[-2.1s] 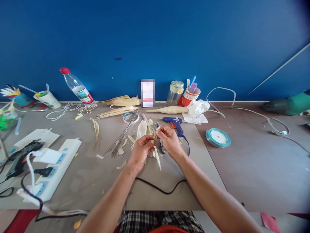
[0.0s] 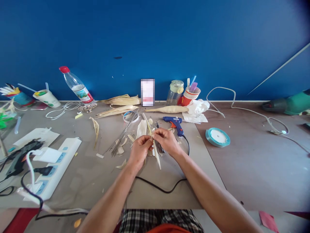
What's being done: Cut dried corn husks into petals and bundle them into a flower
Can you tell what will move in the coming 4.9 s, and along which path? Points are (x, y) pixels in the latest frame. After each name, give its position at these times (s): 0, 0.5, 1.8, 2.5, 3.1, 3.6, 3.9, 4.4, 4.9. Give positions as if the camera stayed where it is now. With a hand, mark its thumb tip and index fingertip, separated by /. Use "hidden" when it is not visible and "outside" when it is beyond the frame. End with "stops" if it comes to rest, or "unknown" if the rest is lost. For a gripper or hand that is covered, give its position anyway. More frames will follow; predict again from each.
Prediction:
left hand: (154, 138)/(154, 142) (151, 137)/(150, 140) (153, 138)/(152, 140) (149, 136)/(146, 137) (150, 137)/(148, 138) (156, 139)/(155, 141) (159, 141)/(157, 144) (158, 141)/(155, 144) (158, 141)/(154, 141)
right hand: (154, 135)/(155, 139) (155, 132)/(154, 133) (153, 134)/(152, 138) (155, 132)/(152, 132) (152, 137)/(150, 135) (155, 135)/(156, 139) (156, 135)/(159, 139) (156, 133)/(156, 139) (156, 134)/(155, 139)

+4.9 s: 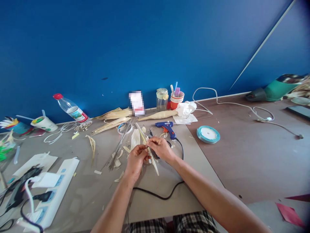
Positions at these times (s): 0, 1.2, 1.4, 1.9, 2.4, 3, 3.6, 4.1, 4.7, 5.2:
small corn husk petal bundle: (147, 143) (146, 146) (146, 146) (147, 142) (149, 143) (149, 142) (153, 137) (158, 133) (153, 139) (156, 135)
thin metal wire: hidden hidden hidden hidden hidden (120, 136) (123, 153) (140, 172) (141, 168) (146, 156)
left hand: (150, 149)/(147, 149) (147, 148)/(146, 151) (147, 148)/(147, 151) (139, 145)/(140, 145) (123, 136)/(124, 136) (120, 135)/(122, 136) (129, 146)/(128, 148) (151, 167)/(148, 167) (150, 152)/(154, 157) (151, 146)/(153, 146)
right hand: (148, 143)/(148, 147) (147, 146)/(147, 147) (147, 147)/(147, 148) (147, 145)/(150, 149) (149, 146)/(151, 150) (149, 146)/(151, 149) (152, 141)/(154, 145) (158, 135)/(159, 138) (153, 143)/(155, 146) (155, 137)/(158, 141)

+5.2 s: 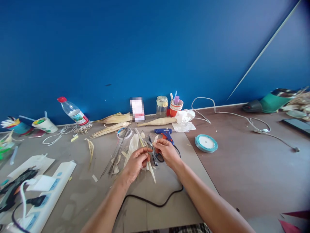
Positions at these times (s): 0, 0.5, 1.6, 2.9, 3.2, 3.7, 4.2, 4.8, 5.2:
small corn husk petal bundle: (155, 141) (152, 143) (150, 145) (149, 146) (149, 146) (148, 147) (148, 147) stops
left hand: (149, 153)/(151, 152) (150, 154)/(150, 155) (151, 154)/(148, 157) (151, 154)/(149, 156) (150, 153)/(149, 156) (149, 153)/(147, 157) (149, 154)/(148, 158) (151, 154)/(149, 153) (151, 155)/(150, 155)
right hand: (153, 143)/(156, 147) (151, 147)/(154, 151) (149, 149)/(152, 153) (148, 151)/(152, 152) (147, 150)/(151, 152) (148, 149)/(150, 152) (149, 147)/(150, 148) (149, 149)/(153, 153) (149, 149)/(153, 152)

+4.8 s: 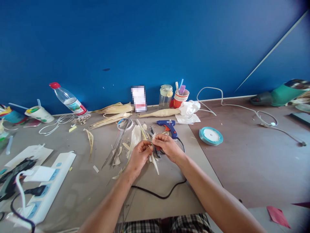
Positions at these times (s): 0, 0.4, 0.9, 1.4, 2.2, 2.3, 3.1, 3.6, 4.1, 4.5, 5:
thin metal wire: (144, 159) (144, 159) (143, 158) (144, 158) (144, 158) (144, 158) (144, 158) (145, 158) (144, 159) (145, 163) (146, 167)

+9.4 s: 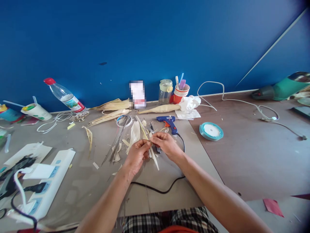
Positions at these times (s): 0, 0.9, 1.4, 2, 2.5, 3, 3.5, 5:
left hand: (152, 142)/(148, 148) (153, 144)/(150, 147) (152, 144)/(149, 148) (148, 140)/(151, 142) (150, 143)/(148, 132) (154, 145)/(153, 144) stops
right hand: (150, 138)/(152, 142) (150, 139)/(152, 143) (152, 140)/(151, 141) (152, 138)/(155, 141) (153, 135)/(158, 140) (153, 136)/(157, 140) stops

